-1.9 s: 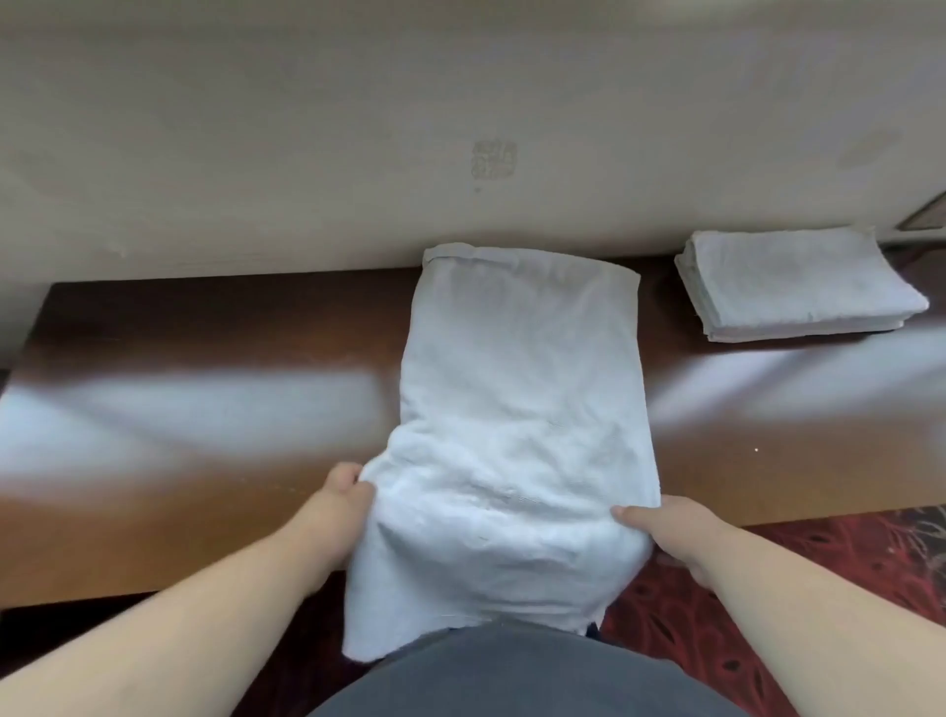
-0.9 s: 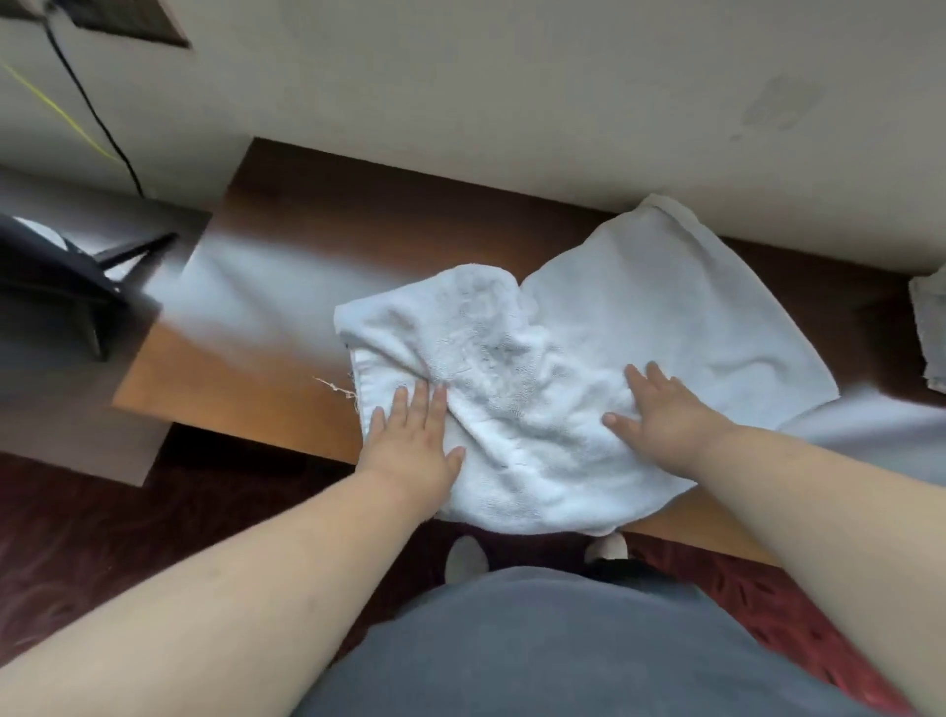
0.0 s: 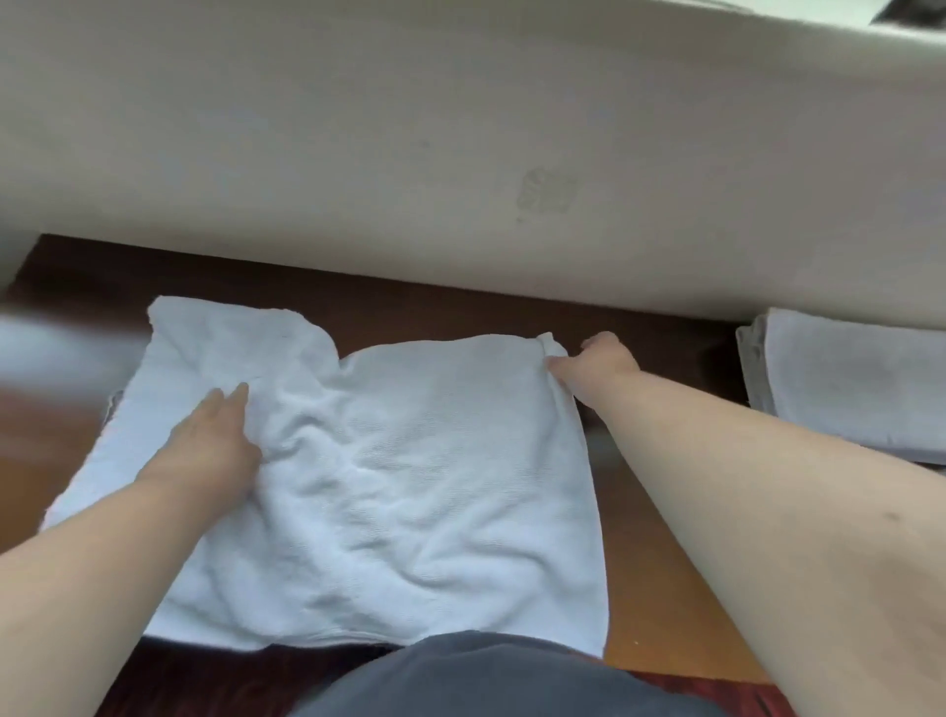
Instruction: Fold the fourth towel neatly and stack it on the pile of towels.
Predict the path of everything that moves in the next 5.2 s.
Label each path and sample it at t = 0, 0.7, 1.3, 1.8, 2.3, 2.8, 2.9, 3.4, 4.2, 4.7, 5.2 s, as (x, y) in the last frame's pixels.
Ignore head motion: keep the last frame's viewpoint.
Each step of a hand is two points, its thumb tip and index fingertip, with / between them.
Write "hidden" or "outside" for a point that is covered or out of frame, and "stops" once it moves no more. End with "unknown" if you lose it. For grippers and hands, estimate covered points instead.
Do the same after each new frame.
white towel: (370, 480) (384, 451) (383, 439) (408, 444) (404, 436) (393, 409) (393, 410) (382, 409) (395, 419) (388, 428) (400, 424)
left hand: (236, 443)/(235, 384) (261, 421)/(269, 388) (211, 448)/(235, 401) (244, 357)/(252, 339) (225, 295)/(205, 286) (326, 341)/(332, 300) (347, 385)/(355, 341) (178, 420)/(126, 435) (135, 484)/(118, 477) (89, 472)/(91, 456) (196, 522)/(187, 541)
right hand: (546, 358)/(578, 354) (623, 334)/(608, 353) (626, 333)/(613, 346) (607, 354)/(615, 346) (628, 338)/(639, 317) (522, 340)/(549, 308) (469, 380)/(499, 340) (581, 461)/(636, 469) (625, 509)/(626, 518) (618, 511)/(619, 499) (585, 523)/(580, 521)

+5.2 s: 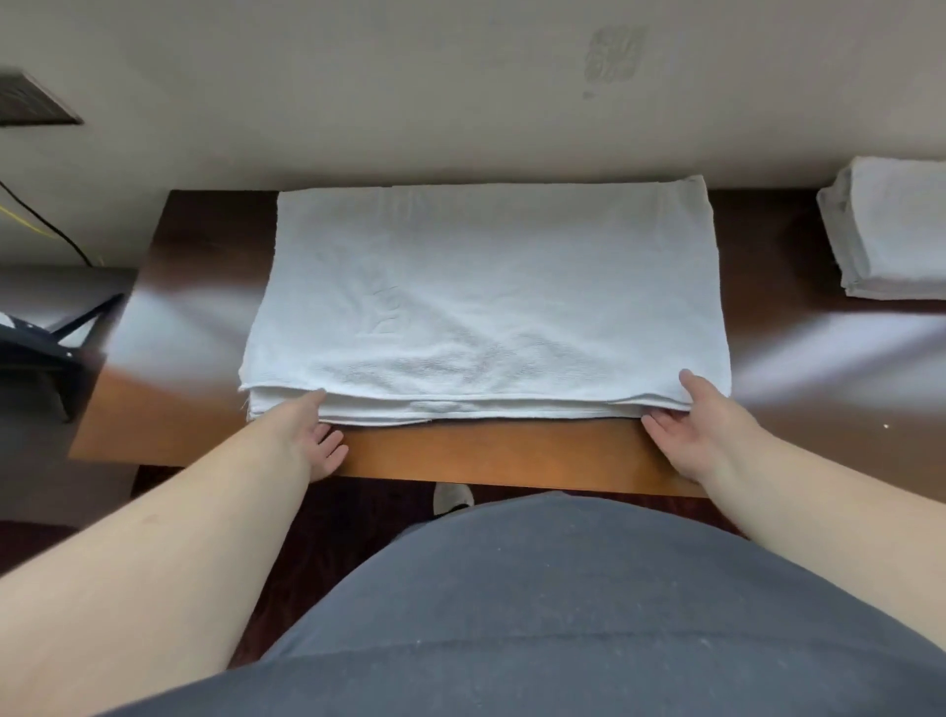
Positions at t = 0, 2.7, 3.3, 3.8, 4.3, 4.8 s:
white towel: (491, 299) (465, 302) (485, 296) (498, 294) (484, 288) (487, 297)
left hand: (331, 392)/(322, 416) (271, 294)/(263, 303) (283, 312)/(283, 320) (292, 308)/(288, 312) (230, 319)/(236, 341) (270, 379)/(266, 390)
right hand: (672, 372)/(666, 378) (643, 368)/(642, 369) (695, 355)/(682, 350) (704, 354)/(694, 345) (702, 350)/(707, 342) (702, 385)/(714, 385)

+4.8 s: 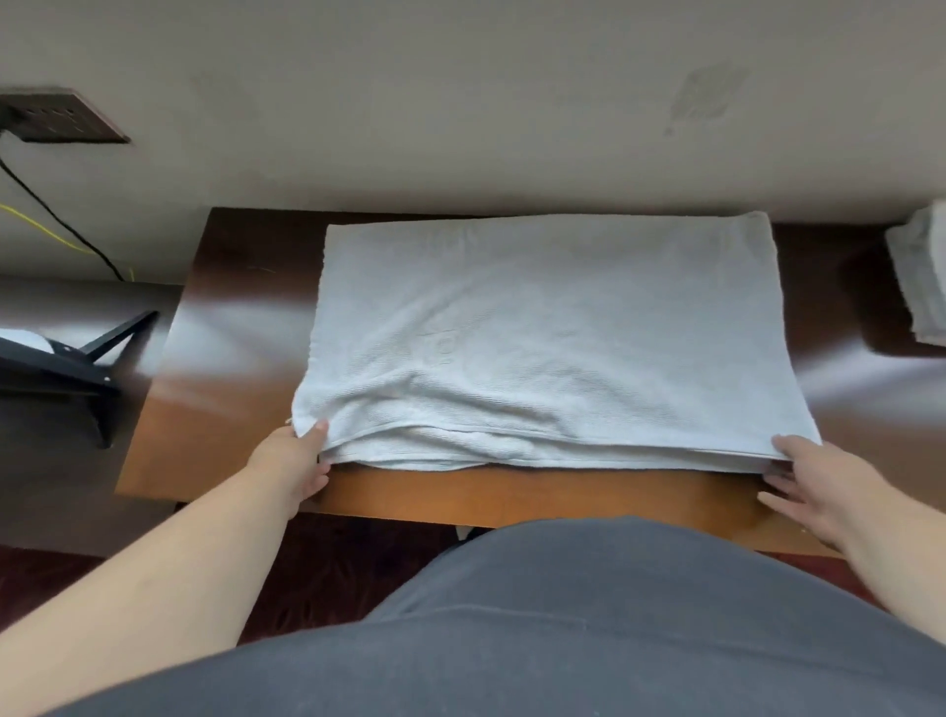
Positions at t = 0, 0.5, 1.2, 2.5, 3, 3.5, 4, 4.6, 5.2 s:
white towel: (550, 337) (537, 341) (532, 340) (551, 346) (544, 342) (546, 350) (532, 345) (503, 341) (582, 380)
left hand: (324, 417)/(316, 425) (315, 405)/(321, 418) (290, 417)/(294, 422) (289, 451)/(274, 427) (448, 413)/(438, 347) (392, 281)/(363, 240) (394, 260)/(366, 207) (449, 393)/(440, 329) (738, 299)/(718, 307)
right hand: (773, 436)/(781, 433) (764, 444)/(771, 444) (775, 449)/(779, 443) (785, 460)/(815, 434) (593, 465)/(597, 379) (599, 461)/(596, 379) (606, 457)/(594, 378) (638, 396)/(646, 365) (773, 472)/(777, 491)

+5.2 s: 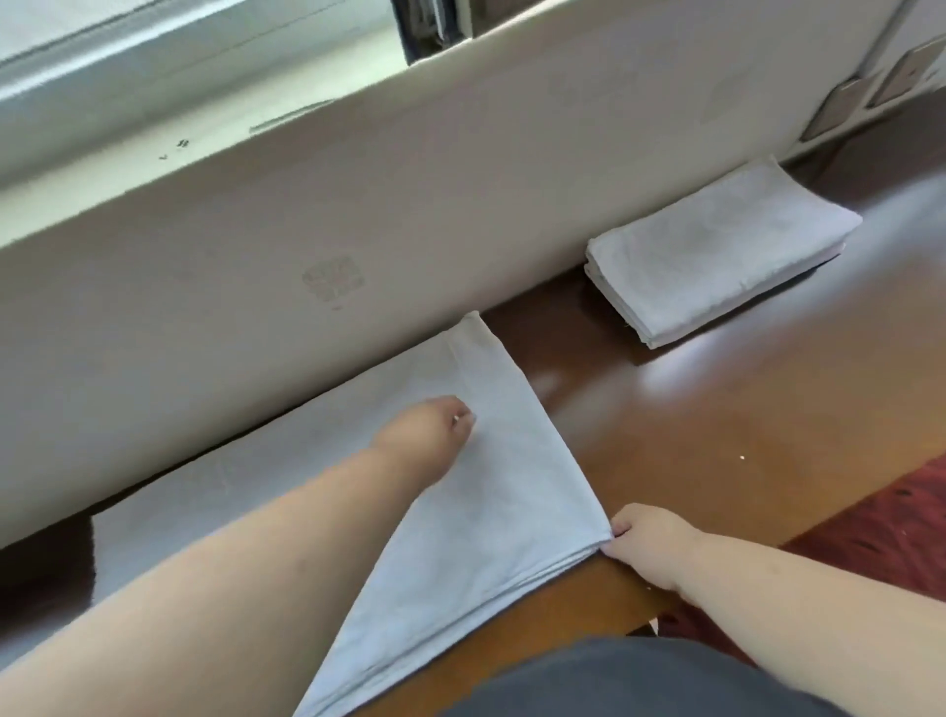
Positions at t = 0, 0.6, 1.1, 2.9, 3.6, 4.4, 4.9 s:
white towel: (406, 540) (437, 526) (407, 548) (228, 594) (234, 614) (197, 617) (182, 667)
left hand: (470, 414)/(468, 421) (480, 315)/(459, 319) (433, 314)/(437, 302) (114, 526)/(93, 483) (247, 428)/(253, 415) outside/(198, 713) outside
right hand: (599, 542)/(614, 556) (597, 527)/(608, 547) (609, 546)/(641, 557) outside (324, 714)/(275, 655) outside/(309, 663) (344, 682)/(340, 599)

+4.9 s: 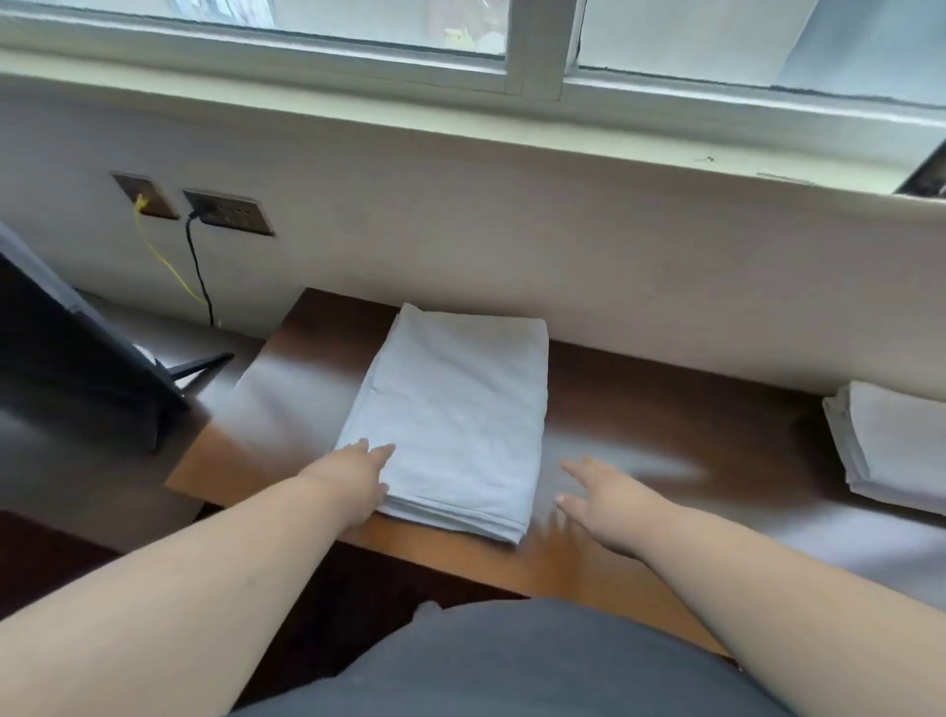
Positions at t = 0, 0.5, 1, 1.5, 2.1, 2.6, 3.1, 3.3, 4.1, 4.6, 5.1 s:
white towel: (455, 417) (455, 417) (447, 405) (404, 404) (404, 413) (405, 407) (417, 419) (412, 417) (406, 412) (514, 446) (519, 459)
left hand: (384, 481)/(388, 437) (333, 536)/(328, 492) (338, 483)/(375, 466) (298, 402)/(316, 401) (313, 384)/(293, 380) (301, 374)/(294, 355) (462, 370)/(462, 333) (457, 358)/(456, 328) (348, 516)/(393, 468) (396, 504)/(450, 466) (388, 491)/(429, 474)
right hand: (556, 494)/(562, 454) (558, 546)/(566, 510) (497, 505)/(506, 483) (379, 502)/(380, 502) (519, 397)/(529, 404) (524, 403)/(535, 411) (502, 424)/(531, 418) (502, 416)/(536, 418) (507, 424)/(533, 443) (603, 500)/(629, 516) (622, 590)/(606, 518)

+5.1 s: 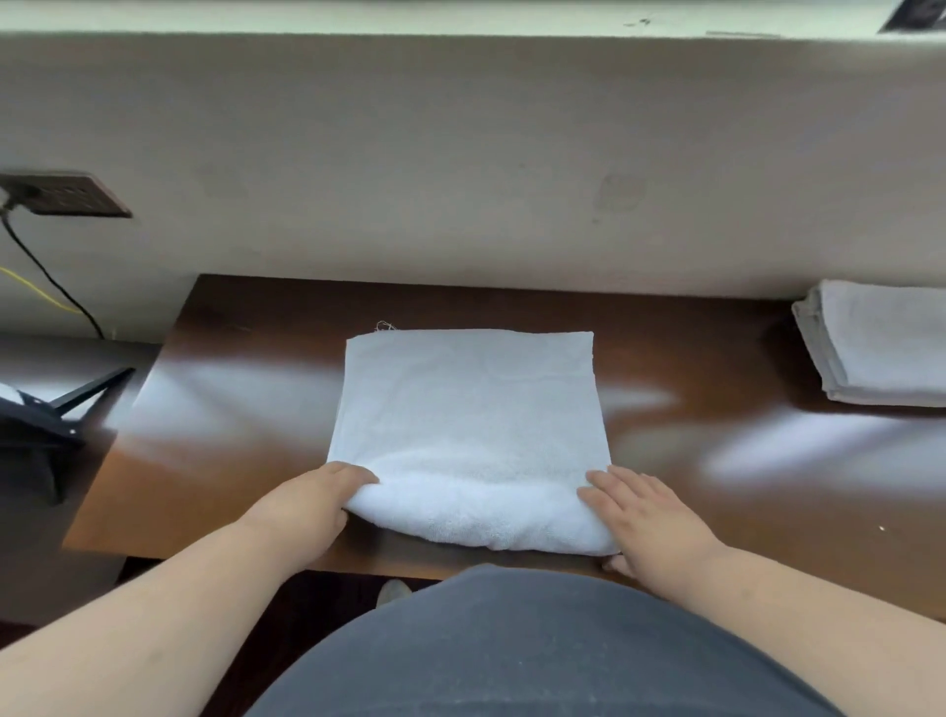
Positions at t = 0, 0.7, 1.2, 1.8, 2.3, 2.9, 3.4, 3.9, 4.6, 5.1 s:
white towel: (473, 441) (450, 384) (465, 350) (470, 360) stops
left hand: (328, 506)/(376, 474) (324, 362)/(302, 352) (342, 293)/(322, 292) (379, 324)/(338, 307) (399, 325)/(362, 284) (506, 371)/(519, 342) (486, 378)/(489, 321) (444, 365)/(443, 317) (373, 344)/(366, 365) (379, 322)/(376, 351)
right hand: (607, 557)/(581, 482) (620, 399)/(627, 375) (603, 310)/(591, 319) (586, 313)/(603, 329) (579, 351)/(610, 351) (496, 347)/(504, 321) (495, 360)/(516, 323) (498, 357)/(534, 324) (568, 384)/(601, 397) (577, 352)/(574, 378)

